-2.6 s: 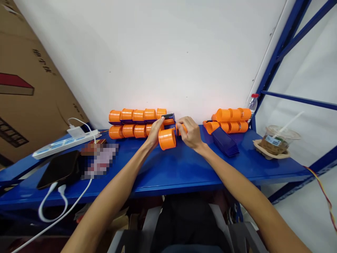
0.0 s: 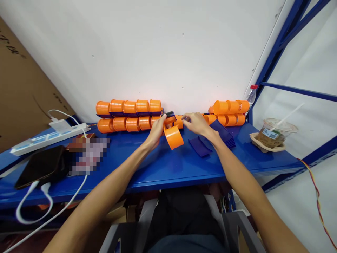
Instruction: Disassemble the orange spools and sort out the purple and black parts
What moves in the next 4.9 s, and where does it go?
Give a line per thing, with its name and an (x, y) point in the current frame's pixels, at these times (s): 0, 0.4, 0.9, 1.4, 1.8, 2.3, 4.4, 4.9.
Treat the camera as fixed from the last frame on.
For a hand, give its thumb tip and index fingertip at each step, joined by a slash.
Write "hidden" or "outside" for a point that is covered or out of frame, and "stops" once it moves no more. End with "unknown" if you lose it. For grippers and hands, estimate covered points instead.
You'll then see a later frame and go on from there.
orange tape dispenser spool: (173, 133) (171, 141) (165, 140) (161, 127) (169, 117) (196, 116) (199, 121) (199, 121)
orange tape dispenser spool: (179, 122) (179, 122) (179, 122) (179, 122) (179, 122) (179, 122) (159, 128) (167, 133)
purple plastic plate: hidden hidden hidden hidden hidden hidden (168, 126) (176, 133)
left hand: (166, 113)/(169, 120) (171, 116)/(170, 124) (170, 116)/(168, 123) (147, 109)/(152, 117) (154, 106)/(159, 114) (158, 107)/(160, 113) (155, 105)/(160, 111) (163, 109)/(163, 118)

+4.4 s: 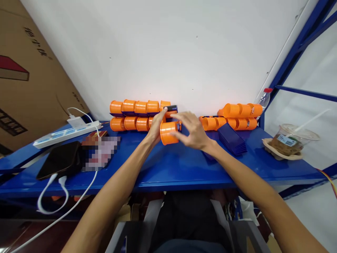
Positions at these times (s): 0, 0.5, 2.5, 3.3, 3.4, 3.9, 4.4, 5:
orange tape dispenser spool: (169, 129) (177, 134) (176, 127) (200, 106) (205, 105) (195, 123) stops
orange tape dispenser spool: (176, 124) (176, 124) (176, 124) (176, 124) (176, 124) (176, 124) (176, 124) (182, 115)
purple plastic plate: (179, 127) (186, 135) (208, 149) stops
left hand: (167, 106)/(172, 112) (175, 110)/(174, 120) (165, 107)/(172, 113) (168, 106)/(168, 113) (166, 106)/(167, 113) (163, 105)/(163, 111) (153, 103)/(154, 108) (156, 104)/(156, 109)
right hand: (171, 131)/(165, 120) (183, 121)/(183, 128) (204, 121)/(198, 116) (203, 115)/(200, 103) (207, 114)/(205, 102) (197, 129)/(194, 120) (193, 128)/(191, 112) (185, 123)/(180, 115)

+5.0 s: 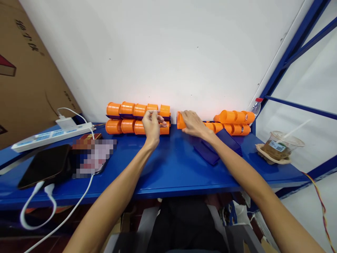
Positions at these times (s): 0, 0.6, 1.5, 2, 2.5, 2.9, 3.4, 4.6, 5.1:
orange tape dispenser spool: (182, 120) (173, 134) (182, 141) (181, 140) (173, 132) (175, 132) (172, 128) (214, 116) (215, 117)
purple plastic plate: hidden hidden (184, 132) (187, 131) (208, 148) (207, 153) stops
left hand: (158, 108)/(157, 113) (171, 112)/(170, 120) (180, 119)/(176, 127) (176, 117)/(181, 120) (167, 112)/(176, 120) (168, 112)/(175, 117) (162, 111)/(168, 117) (164, 110)/(168, 118) (149, 107)/(153, 112)
right hand: (184, 127)/(180, 119) (177, 134)/(174, 124) (187, 127)/(184, 133) (186, 130)/(185, 135) (206, 139)/(206, 143) (204, 136)/(204, 138) (185, 138)/(169, 126) (221, 120)/(217, 114) (202, 115)/(199, 98)

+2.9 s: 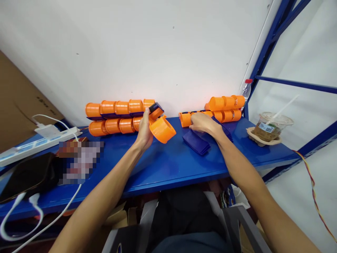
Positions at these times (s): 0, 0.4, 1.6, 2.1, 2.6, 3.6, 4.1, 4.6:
orange tape dispenser spool: (161, 126) (157, 122) (202, 104) (205, 105) stops
orange tape dispenser spool: (149, 104) (149, 104) (149, 104) (149, 104) (149, 105) (158, 128) (170, 133) (171, 132)
left hand: (148, 105)/(159, 110) (142, 105)/(152, 111) (144, 103)/(151, 111) (127, 102)/(134, 107) (123, 106)/(129, 107) (158, 109)/(157, 117) (167, 113)/(164, 121) (161, 111)/(160, 121)
right hand: (194, 126)/(194, 128) (172, 131)/(152, 120) (211, 108)/(207, 101) (190, 104)/(185, 86) (154, 114)/(145, 99) (165, 126)/(161, 119) (173, 122)/(174, 128) (173, 121)/(176, 127)

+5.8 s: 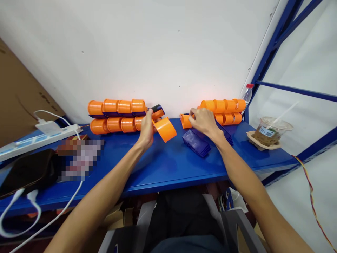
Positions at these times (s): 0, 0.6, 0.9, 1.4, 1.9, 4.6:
orange tape dispenser spool: (163, 126) (181, 104) (193, 106) (194, 107) (197, 106) (197, 106)
orange tape dispenser spool: (138, 106) (138, 106) (138, 106) (138, 106) (138, 106) (172, 136)
right hand: (193, 119)/(190, 116) (185, 114)/(181, 104) (197, 112)/(196, 106) (200, 113)/(195, 105) (187, 122)/(180, 112) (179, 119)/(180, 126)

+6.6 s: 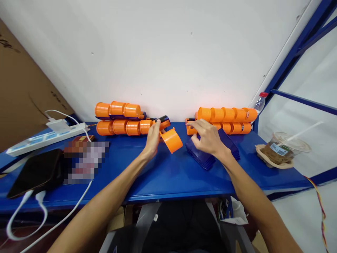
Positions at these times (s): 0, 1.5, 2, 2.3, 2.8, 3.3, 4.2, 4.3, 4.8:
orange tape dispenser spool: (158, 127) (158, 127) (155, 128) (162, 119) (162, 137) (170, 141) (159, 132) (160, 131) (164, 134)
purple plastic plate: hidden hidden hidden hidden (172, 132) (172, 131) (193, 140) (198, 142) (200, 151)
right hand: (194, 134)/(187, 127) (183, 135)/(180, 122) (161, 133)/(157, 123) (167, 129)/(159, 116) (177, 119)/(175, 122) (177, 127)/(176, 133) (189, 125)/(189, 129) (194, 128)/(194, 131) (195, 134)/(196, 134)

